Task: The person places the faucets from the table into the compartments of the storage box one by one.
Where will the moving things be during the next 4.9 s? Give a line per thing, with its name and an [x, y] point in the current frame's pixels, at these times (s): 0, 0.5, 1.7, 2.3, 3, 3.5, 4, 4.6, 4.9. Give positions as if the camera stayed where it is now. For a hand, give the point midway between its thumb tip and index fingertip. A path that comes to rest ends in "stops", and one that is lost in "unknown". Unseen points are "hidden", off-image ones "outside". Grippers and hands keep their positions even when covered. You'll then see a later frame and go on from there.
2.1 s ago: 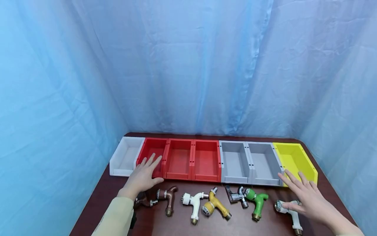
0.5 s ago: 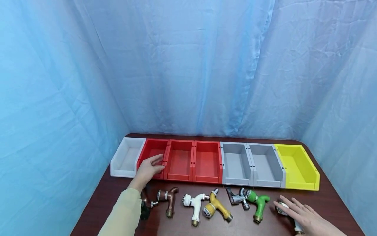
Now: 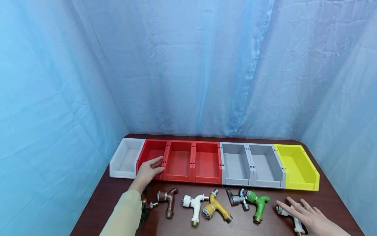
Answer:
white faucet: [295, 217] [295, 217] [297, 199] [298, 192] [302, 182] [303, 175] [301, 168] [300, 163] [301, 165]
right hand: [283, 217] [283, 218] [286, 205] [286, 201] [292, 190] [295, 183] [292, 175] [292, 170] [290, 174]

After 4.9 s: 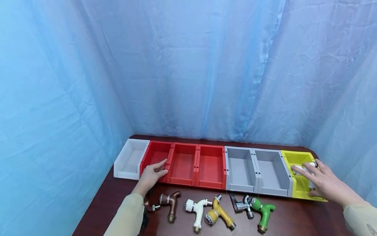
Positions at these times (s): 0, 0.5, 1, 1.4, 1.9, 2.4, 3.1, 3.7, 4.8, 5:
white faucet: [309, 173] [309, 172] [303, 175] [300, 173] stops
right hand: [297, 181] [300, 182] [301, 181] [298, 179] [284, 186] [269, 202] [257, 210] [253, 215] [255, 219] [255, 219]

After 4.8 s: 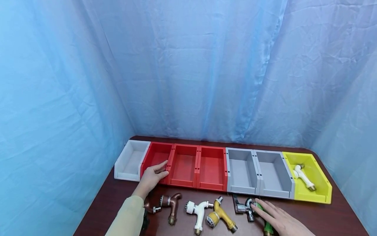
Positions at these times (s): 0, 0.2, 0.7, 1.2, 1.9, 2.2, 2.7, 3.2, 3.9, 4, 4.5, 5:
green faucet: [266, 216] [266, 216] [267, 216] [269, 215] [273, 202] [277, 196] [281, 186] [282, 179] [280, 173] [280, 172] [274, 173] [272, 173]
right hand: [256, 221] [256, 221] [257, 222] [259, 223] [265, 209] [269, 204] [273, 197] [276, 188] [275, 183] stops

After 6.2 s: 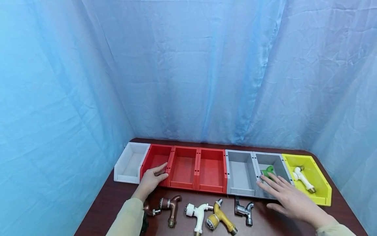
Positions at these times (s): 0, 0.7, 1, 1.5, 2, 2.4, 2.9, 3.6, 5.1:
right hand: [262, 194] [253, 206] [250, 212] [246, 219] [245, 224] [245, 226] [243, 220] stops

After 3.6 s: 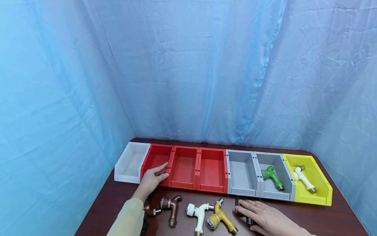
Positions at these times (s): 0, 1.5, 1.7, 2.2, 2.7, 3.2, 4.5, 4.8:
chrome faucet: [244, 212] [243, 211] [244, 210] [245, 199] [247, 188] [247, 181] [243, 175] [242, 177]
right hand: [243, 218] [244, 219] [244, 221] [247, 208] [249, 195] [250, 187] [244, 180] [244, 178]

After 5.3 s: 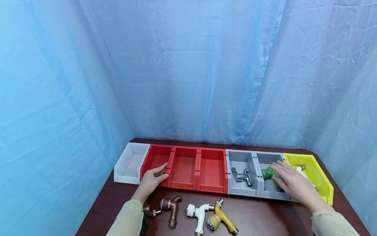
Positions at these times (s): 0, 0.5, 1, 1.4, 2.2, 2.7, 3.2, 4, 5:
left hand: [169, 168] [169, 168] [169, 169] [169, 169] [196, 185] [223, 206] [232, 220] [241, 232] [238, 235]
right hand: [271, 172] [303, 171] [326, 170] [333, 178] [330, 183] stops

